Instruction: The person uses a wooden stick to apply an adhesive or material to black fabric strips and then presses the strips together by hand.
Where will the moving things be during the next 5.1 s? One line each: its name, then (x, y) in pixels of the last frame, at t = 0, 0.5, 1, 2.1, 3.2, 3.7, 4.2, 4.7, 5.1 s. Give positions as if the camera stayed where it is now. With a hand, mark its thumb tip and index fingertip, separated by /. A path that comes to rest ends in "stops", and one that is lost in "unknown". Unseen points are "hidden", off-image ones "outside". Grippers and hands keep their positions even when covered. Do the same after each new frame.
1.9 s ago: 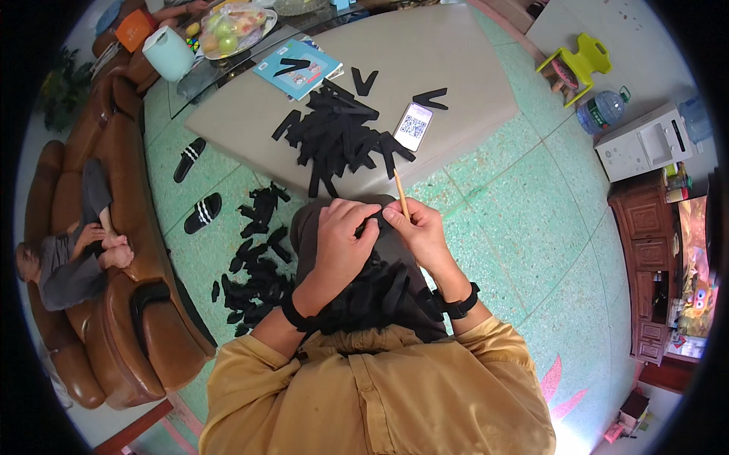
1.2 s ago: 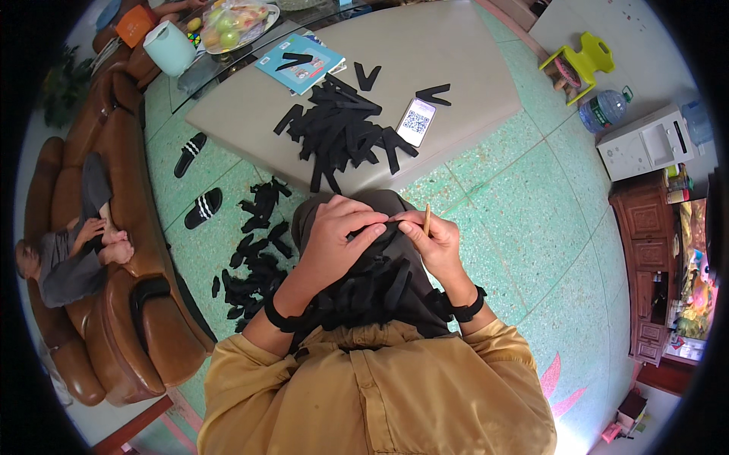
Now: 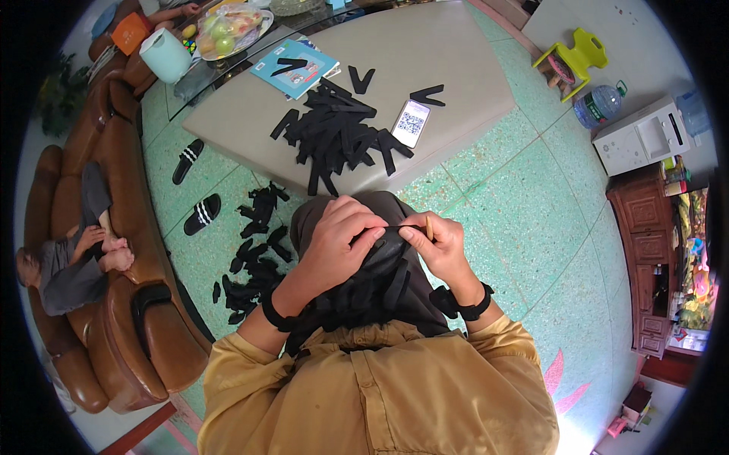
wooden stick: (429, 229) (436, 226) (430, 230) (412, 239) (393, 220) (385, 221) (411, 259) (432, 294) (427, 298)
black V-shaped fabric strip: (392, 230) (394, 231) (390, 232) (382, 230) (372, 230) (377, 236) (379, 250) (386, 271) (383, 278)
left hand: (380, 231)/(381, 223) (378, 235)/(380, 222) (380, 238)/(384, 225) (376, 222)/(376, 217) (361, 222)/(353, 232) (373, 224)/(375, 223) (359, 232)/(365, 230) (365, 263)/(370, 260) (367, 269)/(368, 266)
right hand: (402, 231)/(405, 224) (409, 232)/(411, 225) (406, 242)/(408, 234) (391, 240)/(394, 234) (383, 235)/(389, 225) (391, 227)/(390, 220) (405, 247)/(407, 237) (417, 278)/(408, 267) (412, 281)/(407, 275)

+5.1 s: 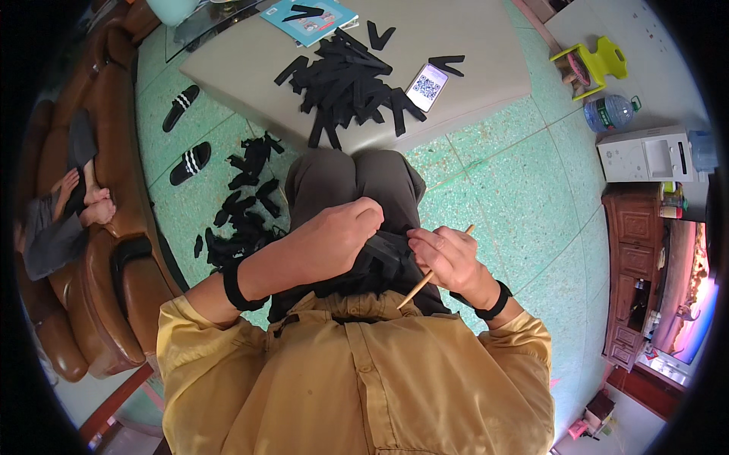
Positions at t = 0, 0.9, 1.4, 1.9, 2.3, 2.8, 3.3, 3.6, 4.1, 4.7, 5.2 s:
wooden stick: (434, 271) (432, 280) (452, 245) (451, 235) (447, 225) (443, 225) (435, 239) (441, 223) (450, 196) (424, 193) (428, 192)
black V-shaped fabric strip: (390, 243) (396, 244) (401, 230) (395, 222) (396, 223) (399, 223) (378, 237) (388, 213) (399, 204) (389, 188) (387, 192)
left hand: (373, 232)/(375, 229) (373, 236)/(379, 233) (375, 226)/(378, 223) (381, 216)/(383, 213) (387, 215)/(388, 214) (394, 218)/(392, 215) (382, 223)/(376, 215) (390, 203)/(381, 199) (381, 214)/(379, 217) (374, 187)/(370, 189) (376, 201)/(381, 194)
right hand: (419, 250)/(417, 243) (409, 248)/(418, 238) (417, 236)/(425, 234) (410, 228)/(417, 231) (408, 227)/(413, 225) (407, 226)/(415, 220) (411, 243)/(411, 239) (410, 227)/(413, 226) (419, 206)/(412, 201) (414, 194)/(421, 188) (400, 208)/(400, 201)

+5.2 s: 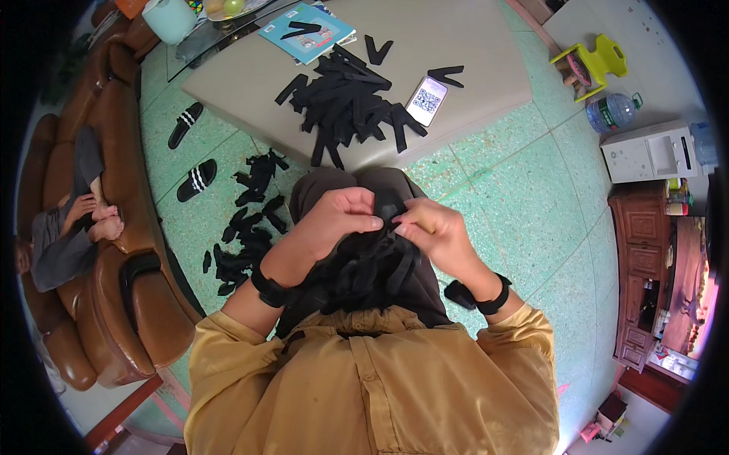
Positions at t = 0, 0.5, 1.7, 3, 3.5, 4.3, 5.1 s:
wooden stick: (429, 211) (433, 209) (426, 209) (410, 215) (423, 218) (429, 212) (434, 216)
black V-shaped fabric strip: (387, 213) (394, 209) (387, 211) (385, 228) (389, 228) (395, 213) (400, 210)
left hand: (377, 222)/(382, 214) (384, 224)/(381, 217) (381, 220)/(375, 207) (372, 245)/(378, 247) (377, 250)/(384, 254) (382, 227)/(376, 223) (385, 228)/(376, 223)
right hand: (400, 228)/(400, 221) (398, 218)/(406, 218) (392, 219)/(395, 207) (386, 232)/(409, 231) (385, 237)/(406, 234) (392, 211)/(417, 223) (400, 213)/(414, 213)

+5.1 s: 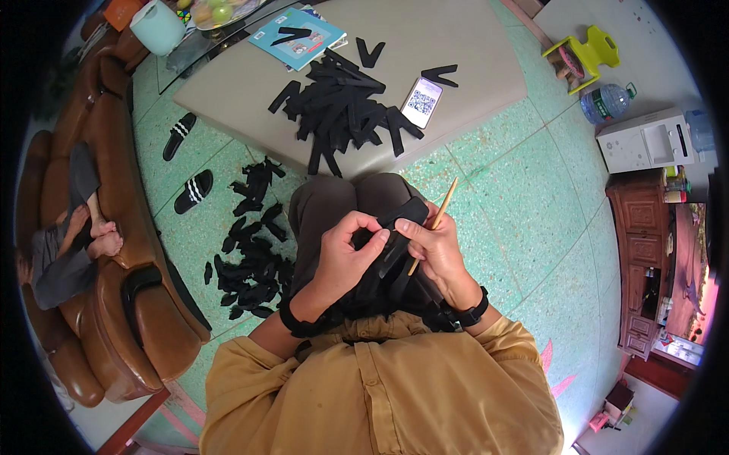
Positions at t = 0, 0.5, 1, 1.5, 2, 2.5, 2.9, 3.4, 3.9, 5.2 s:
wooden stick: (435, 223) (435, 220) (418, 228) (419, 230) (422, 223) (449, 215) (422, 218) (409, 236) (418, 226) (400, 212)
black V-shaped fabric strip: (401, 218) (402, 217) (381, 186) (382, 187) (384, 187) (377, 192) (378, 210) (368, 214) (366, 220) (359, 214)
left hand: (386, 236)/(377, 232) (382, 226)/(372, 227) (375, 201)/(376, 197) (373, 202)/(373, 204) (376, 200)/(375, 199) (374, 205)/(377, 203) (378, 220)/(381, 217) (371, 221)/(371, 224) (375, 230)/(376, 235) (368, 221)/(369, 228)
right hand: (401, 221)/(415, 220) (396, 220)/(419, 221) (398, 225)/(399, 228) (391, 228)/(392, 240) (393, 219)/(384, 218) (426, 218)/(413, 203) (396, 235)/(393, 233) (395, 244)/(391, 248) (390, 231)/(390, 228) (381, 239)/(388, 241)

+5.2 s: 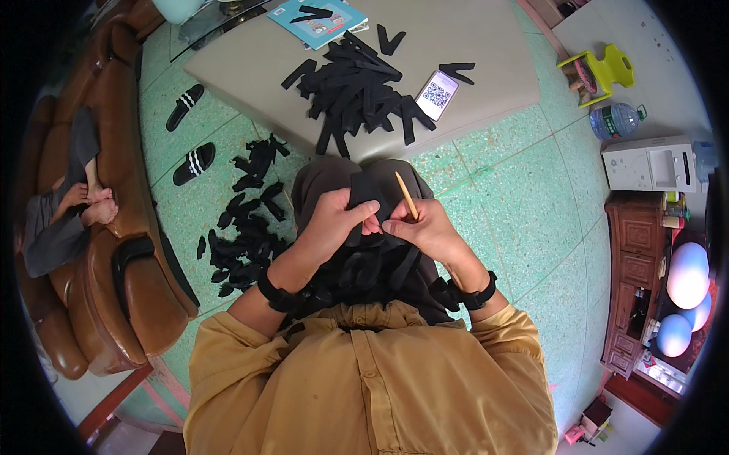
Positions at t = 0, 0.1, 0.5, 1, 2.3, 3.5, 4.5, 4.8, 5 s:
wooden stick: (408, 199) (408, 197) (420, 216) (418, 212) (394, 232) (437, 229) (406, 214) (434, 213) (430, 215)
black V-shaped fabric strip: (367, 197) (367, 195) (365, 185) (371, 178) (380, 201) (375, 190) (375, 183) stops
left hand: (376, 205)/(376, 212) (376, 206)/(376, 211) (375, 200)/(373, 201) (379, 197)/(379, 199) (386, 215)/(388, 215) (379, 182)/(387, 181) (386, 180)/(390, 181) (387, 192)/(387, 200) (385, 189)/(385, 199)
right hand: (387, 224)/(394, 228) (386, 223)/(394, 227) (390, 217)/(389, 219) (389, 219)/(393, 232) (392, 221)/(403, 218) (405, 219)/(397, 214) (395, 207)/(403, 207) (404, 214)/(405, 223) (398, 219)/(403, 233)

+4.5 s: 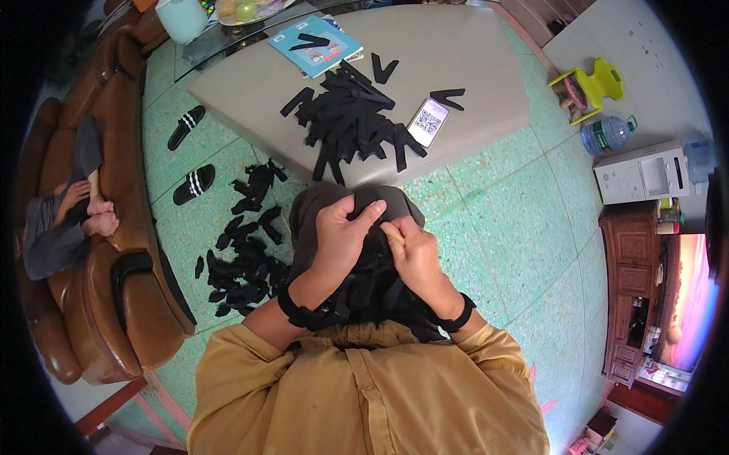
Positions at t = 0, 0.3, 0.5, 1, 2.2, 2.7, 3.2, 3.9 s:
wooden stick: (398, 238) (425, 237) (420, 239) (423, 228) (419, 206) (421, 200) (416, 200) (394, 215)
black V-shaped fabric strip: (369, 209) (371, 209) (371, 209) (384, 227) (391, 236) (394, 231) (390, 231) (367, 220)
left hand: (379, 206)/(383, 207) (380, 218)/(380, 225) (378, 215)/(378, 224) (373, 242)/(372, 250) (383, 252)/(379, 244) (382, 242)/(388, 243) (386, 248)/(387, 248) (366, 203)/(359, 216)
right hand: (387, 232)/(395, 232) (396, 238)/(397, 247) (391, 243)/(395, 256) (403, 241)/(405, 244) (389, 219)/(400, 223) (390, 217)/(415, 224) (386, 218)/(410, 222) (375, 233)/(378, 244)

